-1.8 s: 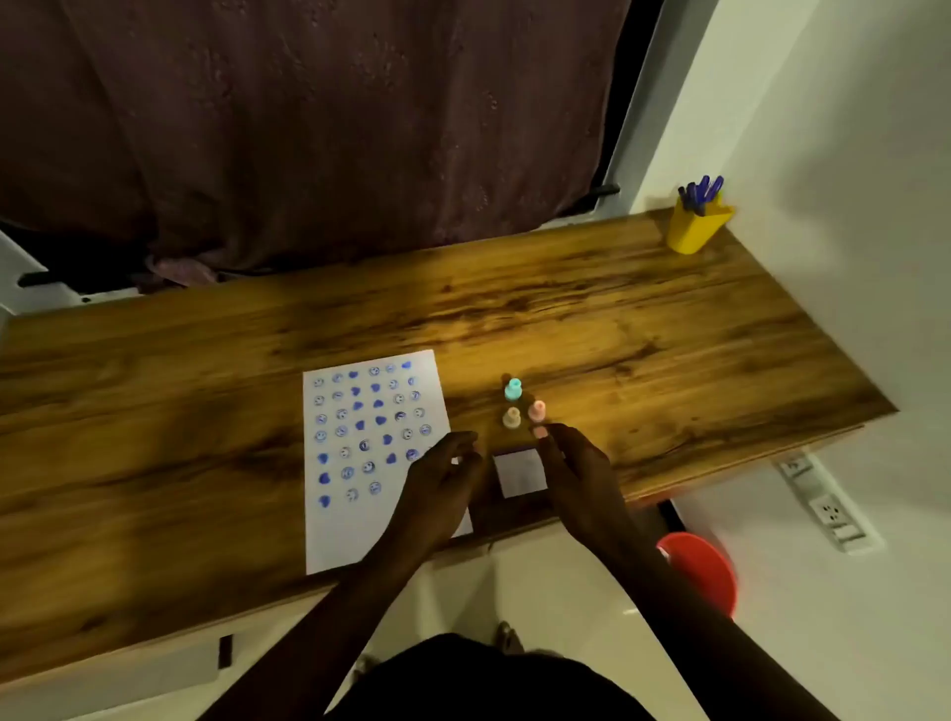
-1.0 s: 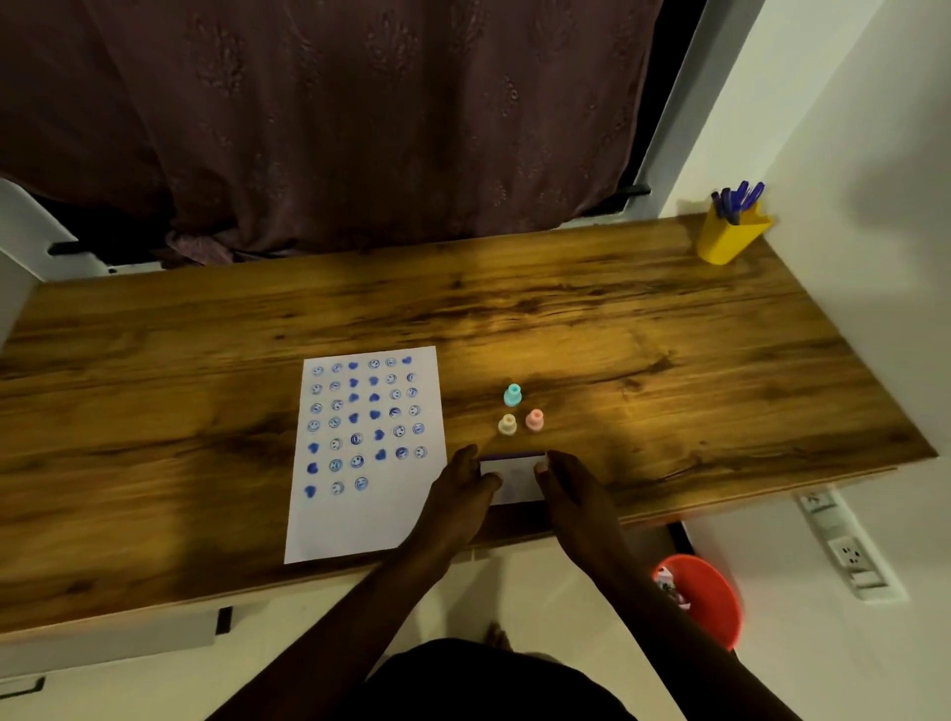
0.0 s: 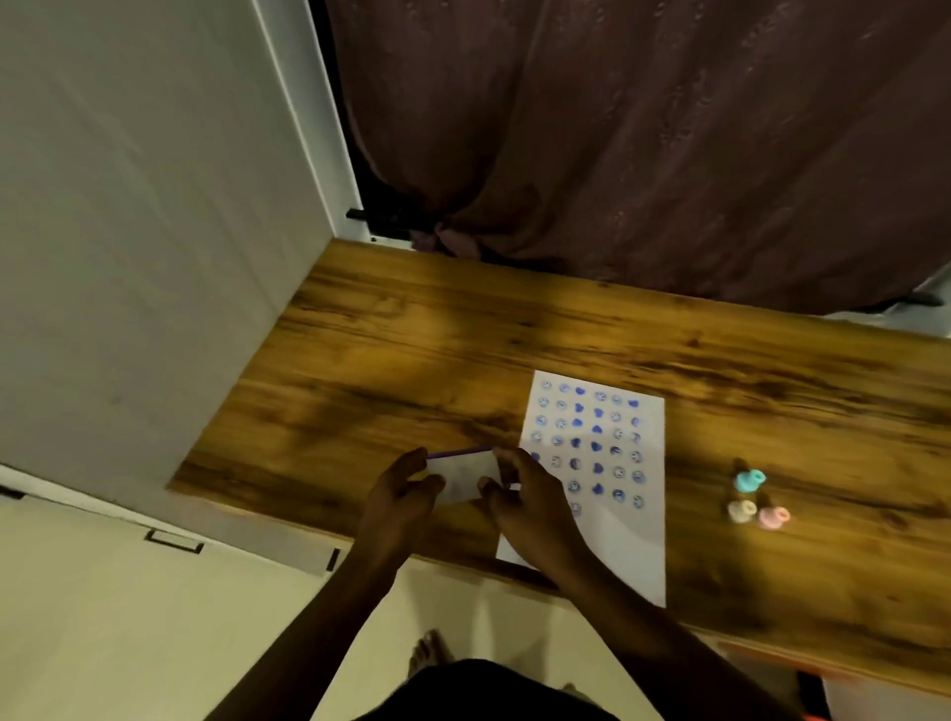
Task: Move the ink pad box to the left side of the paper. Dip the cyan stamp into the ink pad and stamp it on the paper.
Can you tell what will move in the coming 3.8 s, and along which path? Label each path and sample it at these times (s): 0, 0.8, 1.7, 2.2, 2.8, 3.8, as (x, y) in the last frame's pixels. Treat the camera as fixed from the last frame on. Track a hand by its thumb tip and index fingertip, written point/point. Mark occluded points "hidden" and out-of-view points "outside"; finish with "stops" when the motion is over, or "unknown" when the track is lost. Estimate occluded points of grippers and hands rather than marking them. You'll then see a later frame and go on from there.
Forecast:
ink pad box with white lid: (462, 476) (447, 487) (452, 484) (446, 466) (445, 468) (440, 460)
left hand: (441, 478)/(437, 456) (437, 509)/(430, 454) (428, 472)/(436, 473) (424, 435)/(441, 421) (429, 442)/(444, 415) (623, 494)/(624, 473)
right hand: (483, 478)/(489, 449) (469, 499)/(481, 457) (462, 497)/(483, 454) (468, 496)/(484, 446) (466, 491)/(483, 456) (707, 482)/(708, 463)

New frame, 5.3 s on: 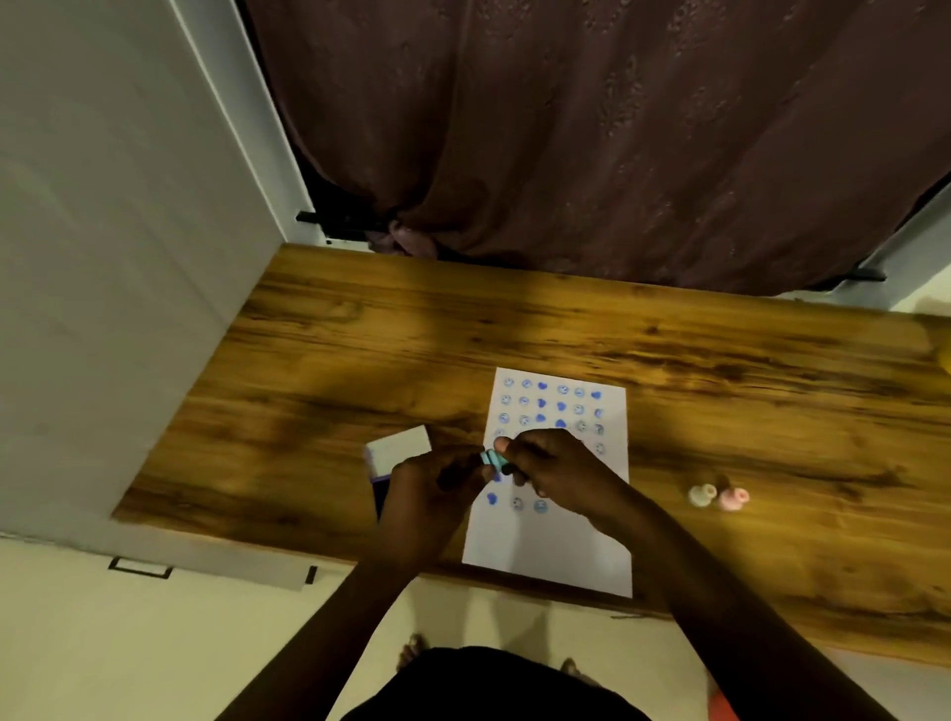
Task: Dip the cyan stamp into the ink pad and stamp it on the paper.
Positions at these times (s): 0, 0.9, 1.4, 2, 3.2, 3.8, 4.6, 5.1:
cyan stamp: (498, 459) hidden hidden (557, 492) (567, 503) (605, 489) (635, 527) (734, 539)
cyan stamp cap: (486, 458) (335, 464) (351, 464) (416, 471) (471, 465) (563, 492) (620, 524) hidden
left hand: (484, 469)/(485, 456) (342, 475)/(342, 462) (360, 474)/(360, 457) (419, 485)/(420, 473) (478, 480)/(474, 474) (567, 510)/(572, 480) (616, 539)/(636, 507) (598, 513)/(601, 489)
right hand: (498, 438)/(501, 466) (422, 479)/(424, 454) (421, 482)/(426, 457) (550, 492)/(562, 491) (555, 504)/(562, 485) (601, 496)/(598, 480) (640, 506)/(627, 533) (724, 543)/(737, 539)

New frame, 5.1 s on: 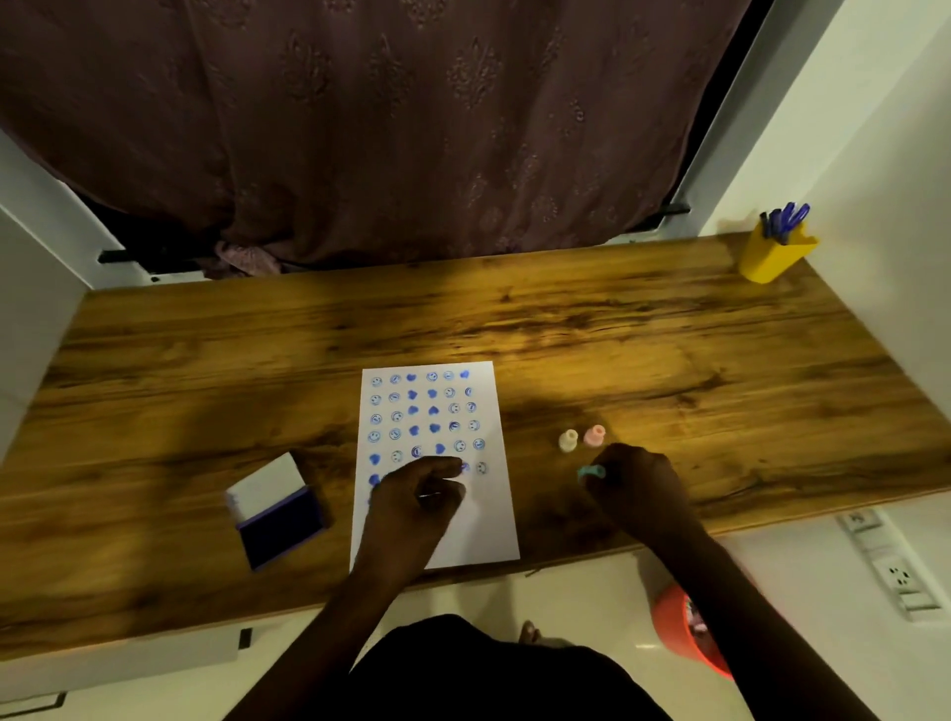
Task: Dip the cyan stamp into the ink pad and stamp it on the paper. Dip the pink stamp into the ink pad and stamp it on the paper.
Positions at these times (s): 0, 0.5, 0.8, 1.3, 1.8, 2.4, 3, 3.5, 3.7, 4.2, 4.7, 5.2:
cyan stamp: (591, 473) (626, 466) hidden hidden hidden (627, 468) stops
pink stamp: (594, 436) (594, 436) (594, 436) (595, 439) (514, 426) (370, 489) (264, 531) (260, 549) (259, 548) (255, 547) (469, 487) (471, 485)
pink stamp cap: hidden hidden hidden hidden (505, 432) (358, 493) (145, 562) (130, 572) (150, 565) (180, 540) (291, 530) (315, 526)
left hand: (467, 488)/(462, 465) (412, 466)/(417, 455) (414, 463)/(417, 451) (406, 470)/(405, 456) (421, 476)/(415, 451) (365, 505)/(358, 485) (156, 569)/(156, 562) (138, 578)/(141, 574) (157, 574)/(160, 565) (190, 547)/(190, 534) (304, 545)/(289, 525) (330, 537)/(313, 520)
right hand: (587, 479)/(598, 472) (621, 474)/(635, 465) (605, 439)/(614, 421) (592, 436)/(597, 427) (514, 416)/(515, 424) (362, 463)/(374, 499) (247, 526)/(263, 515) (257, 561)/(255, 537) (260, 565)/(262, 541) (258, 550)/(255, 525) (465, 485)/(469, 493) (464, 489)/(470, 486)

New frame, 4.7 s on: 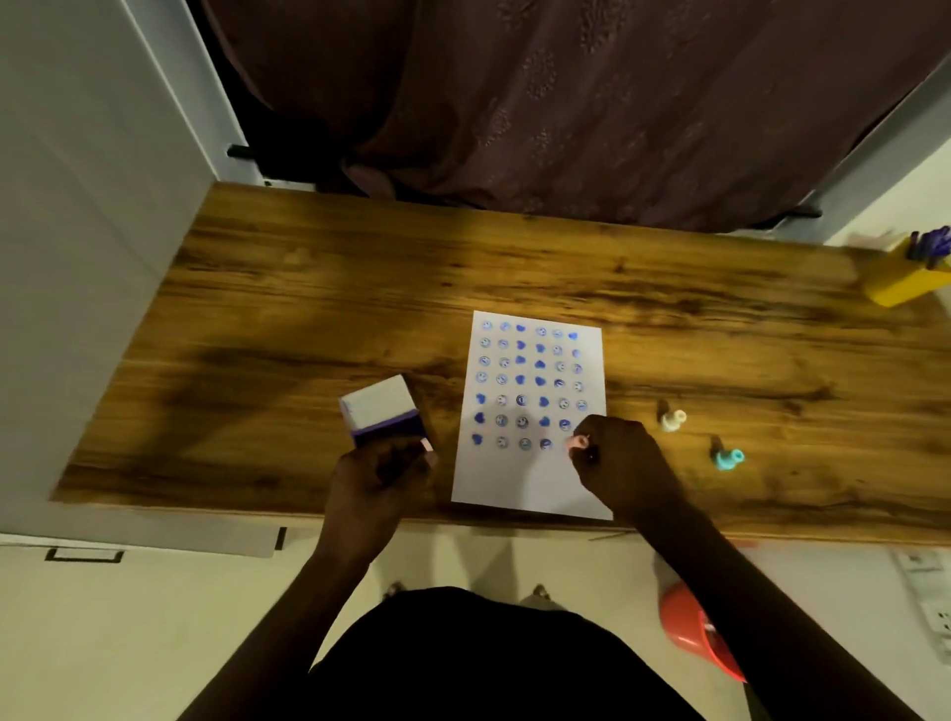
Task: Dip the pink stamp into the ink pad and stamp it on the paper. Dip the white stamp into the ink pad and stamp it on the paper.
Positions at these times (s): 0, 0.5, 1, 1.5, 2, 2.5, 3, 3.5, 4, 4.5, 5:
pink stamp: (578, 443) (576, 442) (568, 444) (569, 442) (638, 445) (639, 496) (664, 492) (758, 419) (755, 435) hidden hidden
pink stamp cap: (426, 444) (452, 446) (420, 425) (432, 420) (514, 452) (612, 491) (654, 490) (744, 417) hidden hidden hidden
left hand: (434, 461)/(429, 440) (462, 459)/(454, 439) (427, 437)/(428, 424) (442, 431)/(436, 418) (522, 469)/(513, 449) (622, 501)/(618, 481) (667, 499)/(656, 482) (657, 481)/(661, 448) (673, 473)/(658, 442) (642, 470)/(648, 442) (611, 469)/(611, 443)
right hand: (580, 440)/(580, 448) (573, 444)/(575, 443) (565, 447)/(568, 441) (565, 438)/(572, 427) (634, 445)/(628, 442) (641, 498)/(629, 478) (683, 485)/(666, 493) (757, 434)/(755, 417) (754, 432)/(754, 436) (722, 409)/(731, 391) (668, 402)/(672, 409)

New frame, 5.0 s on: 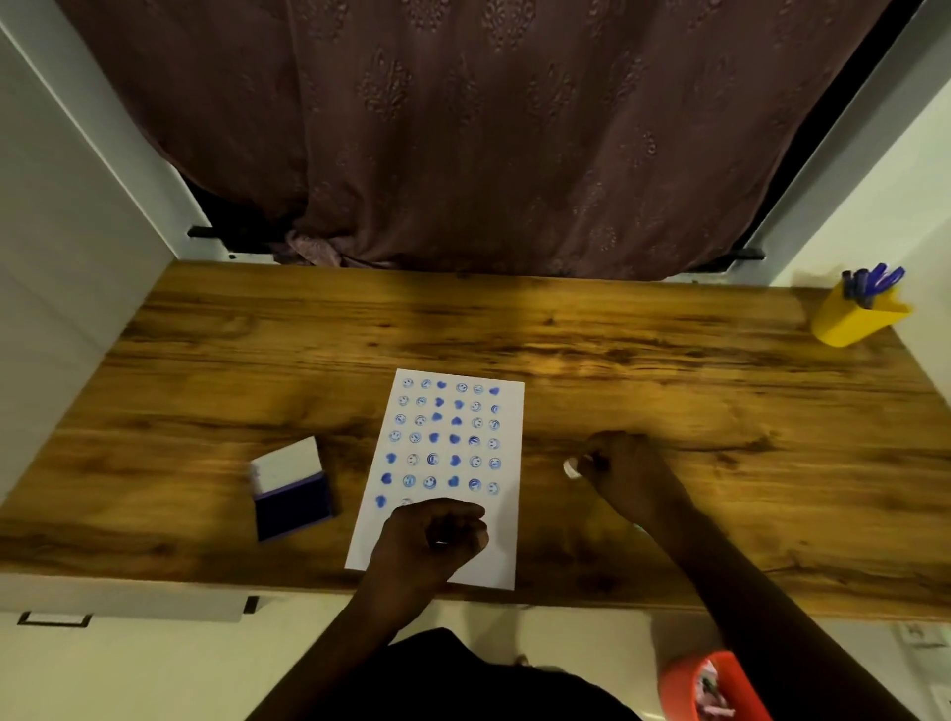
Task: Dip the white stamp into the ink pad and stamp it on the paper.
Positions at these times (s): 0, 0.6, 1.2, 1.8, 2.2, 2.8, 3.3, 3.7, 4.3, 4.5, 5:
white stamp: (574, 467) (406, 510) (315, 517) (296, 491) (301, 494) (294, 488) (460, 493) (500, 506) (493, 508) (491, 509) (498, 495)
white stamp cap: hidden (395, 510) (286, 531) (207, 541) (217, 527) (231, 514) (322, 518) (366, 518) (380, 514) (385, 510) (393, 508)
left hand: (490, 536)/(485, 508) (395, 526)/(392, 501) (286, 540)/(286, 527) (211, 543)/(213, 538) (220, 530)/(224, 524) (232, 528)/(236, 497) (326, 529)/(328, 511) (375, 528)/(369, 511) (384, 525)/(380, 506) (390, 519)/(384, 502) (399, 522)/(392, 498)
right hand: (573, 460)/(579, 467) (406, 495)/(407, 504) (319, 523)/(311, 506) (287, 491)/(303, 476) (302, 497)/(310, 483) (294, 490)/(302, 471) (459, 490)/(467, 495) (495, 505)/(506, 508) (484, 507)/(496, 501) (482, 511)/(496, 498) (491, 493)/(505, 500)

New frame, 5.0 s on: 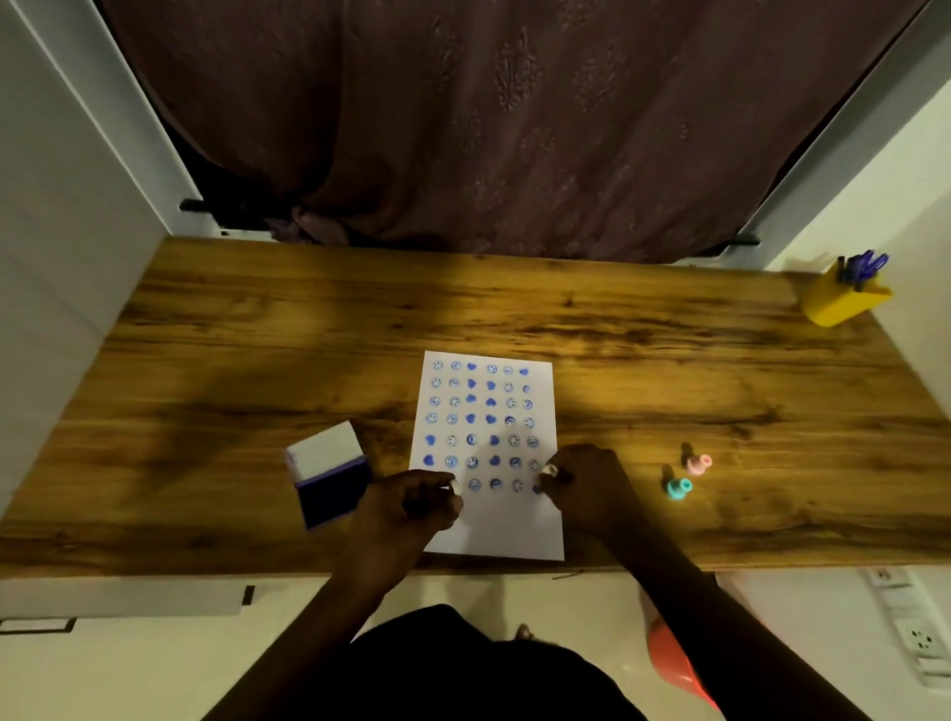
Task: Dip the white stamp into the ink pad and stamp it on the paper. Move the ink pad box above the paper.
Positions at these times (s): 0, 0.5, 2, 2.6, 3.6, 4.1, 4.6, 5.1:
white stamp: (548, 471) (568, 505) (607, 499) (661, 453) stops
white stamp cap: (455, 488) (514, 510) (600, 500) hidden hidden hidden hidden hidden
left hand: (463, 501)/(453, 479) (523, 531)/(515, 501) (592, 543)/(589, 502) (573, 523)/(562, 496) (366, 491)/(371, 478) (277, 518)/(274, 502) (290, 507)/(279, 497) (297, 495)/(287, 485)
right hand: (540, 469)/(550, 476) (563, 509)/(563, 497) (615, 501)/(613, 499) (661, 448)/(667, 443) (478, 438)/(479, 434) (366, 443)/(369, 432) (343, 434)/(338, 406) (357, 441)/(348, 420)

